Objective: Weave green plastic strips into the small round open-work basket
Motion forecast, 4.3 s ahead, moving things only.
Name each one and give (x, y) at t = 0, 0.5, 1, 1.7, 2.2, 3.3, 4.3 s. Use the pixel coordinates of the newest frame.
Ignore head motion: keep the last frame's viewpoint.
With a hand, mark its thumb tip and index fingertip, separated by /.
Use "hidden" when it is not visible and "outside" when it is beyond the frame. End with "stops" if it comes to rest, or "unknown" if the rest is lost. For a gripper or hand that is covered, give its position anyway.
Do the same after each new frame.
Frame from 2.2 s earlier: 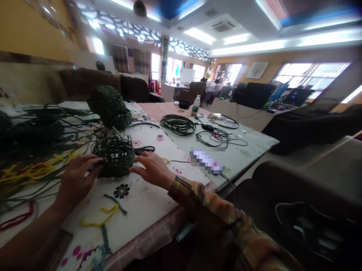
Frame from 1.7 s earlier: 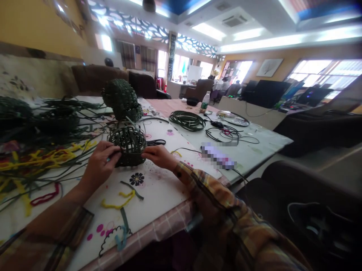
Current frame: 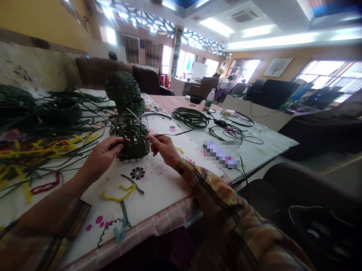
small round green open-work basket: (130, 139) (130, 140) (132, 139) (135, 140) (134, 140) (131, 141) (138, 141)
long green plastic strip: (189, 131) (192, 132) (197, 160) (192, 171) (192, 166) (193, 152) (195, 156)
left hand: (128, 145)/(129, 142) (132, 146)/(131, 143) (132, 147)/(130, 148) (139, 149)/(136, 152) (135, 146)/(132, 149) (138, 149)/(136, 150) (141, 147)/(136, 149)
right hand: (148, 135)/(145, 142) (146, 141)/(147, 148) (143, 147)/(135, 141) (142, 139)/(144, 146) (147, 138)/(150, 144) (136, 134)/(141, 136) (148, 152)/(145, 149)

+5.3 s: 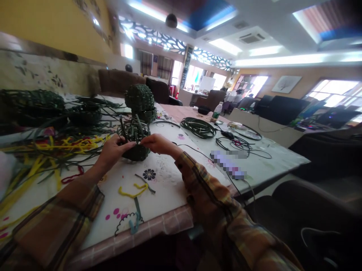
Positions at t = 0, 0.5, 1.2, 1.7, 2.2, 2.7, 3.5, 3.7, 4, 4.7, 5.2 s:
small round green open-work basket: (135, 139) (137, 141) (140, 138) (141, 137) (138, 138) (138, 137) (140, 137) (141, 136) (141, 136) (139, 136) (138, 136)
long green plastic strip: (195, 150) (197, 152) (198, 159) (198, 159) (198, 152) (201, 161) (207, 169) (208, 173) (210, 174) (213, 179) (213, 177)
left hand: (136, 143)/(128, 146) (137, 145)/(132, 145) (138, 147)/(138, 144) (140, 146)/(142, 143) (134, 145)/(138, 145) (136, 145)/(138, 144) (135, 142)/(134, 138) (134, 141)/(135, 141) (135, 143)/(135, 139) (135, 146)/(136, 146) (137, 145)/(137, 144)
right hand: (145, 145)/(139, 146) (145, 148)/(140, 147) (145, 148)/(141, 148) (144, 149)/(140, 146) (149, 148)/(150, 148) (151, 143)/(146, 136) (154, 143)/(146, 139) (154, 143)/(146, 142) (153, 144)/(147, 141) (155, 152)/(148, 142) (153, 147)/(147, 139)

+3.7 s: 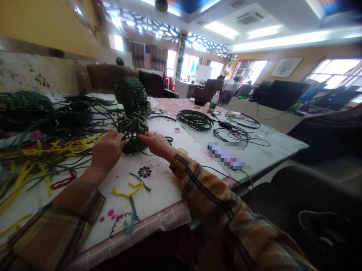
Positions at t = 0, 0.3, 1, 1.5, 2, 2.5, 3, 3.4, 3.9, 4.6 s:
long green plastic strip: (205, 166) (207, 167) (210, 172) (210, 170) (185, 129) (180, 124) (184, 149) (188, 157) (185, 148) (188, 149)
left hand: (125, 140)/(127, 139) (127, 141)/(127, 137) (127, 145)/(129, 144) (130, 144)/(130, 142) (129, 137)/(130, 141) (132, 140)/(132, 144) (135, 141)/(133, 146) (135, 141)/(135, 146) (137, 141)/(137, 141) (132, 143)/(134, 141)
right hand: (147, 140)/(139, 139) (146, 141)/(140, 138) (149, 149)/(142, 139) (146, 144)/(140, 136) (142, 136)/(145, 138) (145, 134)/(146, 141) (138, 133)/(137, 132) (138, 131)/(146, 137) (139, 151)/(140, 152) (149, 147)/(152, 150)

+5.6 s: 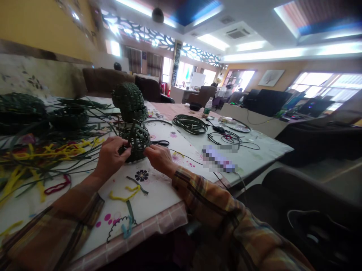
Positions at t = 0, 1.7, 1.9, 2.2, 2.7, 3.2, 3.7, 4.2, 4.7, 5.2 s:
long green plastic strip: (189, 157) (182, 137) (182, 131) (179, 128) (177, 127) (178, 132) (182, 156) (177, 136) (184, 150) (186, 159)
right hand: (144, 152)/(147, 155) (136, 147)/(137, 150) (142, 146)/(138, 146) (145, 146)/(137, 143) (144, 145)/(144, 148) (139, 142)/(145, 144) (140, 153)/(144, 153) (137, 164)/(144, 165) (139, 135)/(141, 134) (146, 149)/(147, 148)

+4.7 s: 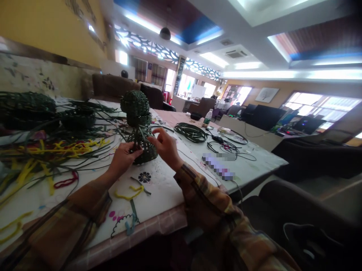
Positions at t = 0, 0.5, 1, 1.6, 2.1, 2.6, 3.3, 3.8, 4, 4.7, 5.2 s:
long green plastic strip: (187, 154) (187, 164) (191, 172) (193, 167) (193, 153) (189, 175) (193, 162) (190, 156) (188, 154) (191, 149) (191, 147)
left hand: (143, 151)/(141, 152) (142, 150)/(138, 152) (139, 148)/(137, 143) (144, 154)/(143, 148) (143, 149)/(141, 150) (146, 152)/(142, 154) stops
right hand: (146, 138)/(148, 137) (150, 152)/(150, 151) (144, 151)/(146, 153) (149, 151)/(147, 141) (150, 149)/(152, 150) (150, 144)/(149, 147) (149, 144)/(146, 126) (155, 142)/(158, 146) (158, 145)/(160, 150) (154, 155)/(152, 157) (160, 158)/(155, 155)

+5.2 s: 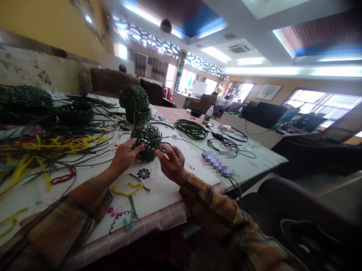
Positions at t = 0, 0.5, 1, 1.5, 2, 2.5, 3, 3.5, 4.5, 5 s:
long green plastic strip: (191, 143) (193, 141) (192, 152) (194, 158) (194, 153) (193, 153) (192, 145) (190, 143) (200, 166) (203, 166)
left hand: (144, 146)/(140, 150) (146, 147)/(141, 151) (143, 144)/(140, 147) (148, 147)/(140, 145) (145, 144)/(136, 137) (147, 147)/(143, 150) (148, 150)/(145, 149) (146, 146)/(145, 146) (145, 146)/(143, 147) (145, 151)/(140, 152)
right hand: (159, 154)/(154, 151) (156, 141)/(157, 147) (157, 146)/(158, 149) (155, 148)/(156, 151) (157, 147)/(155, 147) (155, 147)/(152, 147) (152, 150)/(146, 145) (151, 140)/(153, 144) (156, 148)/(156, 150) (155, 153)/(157, 157)

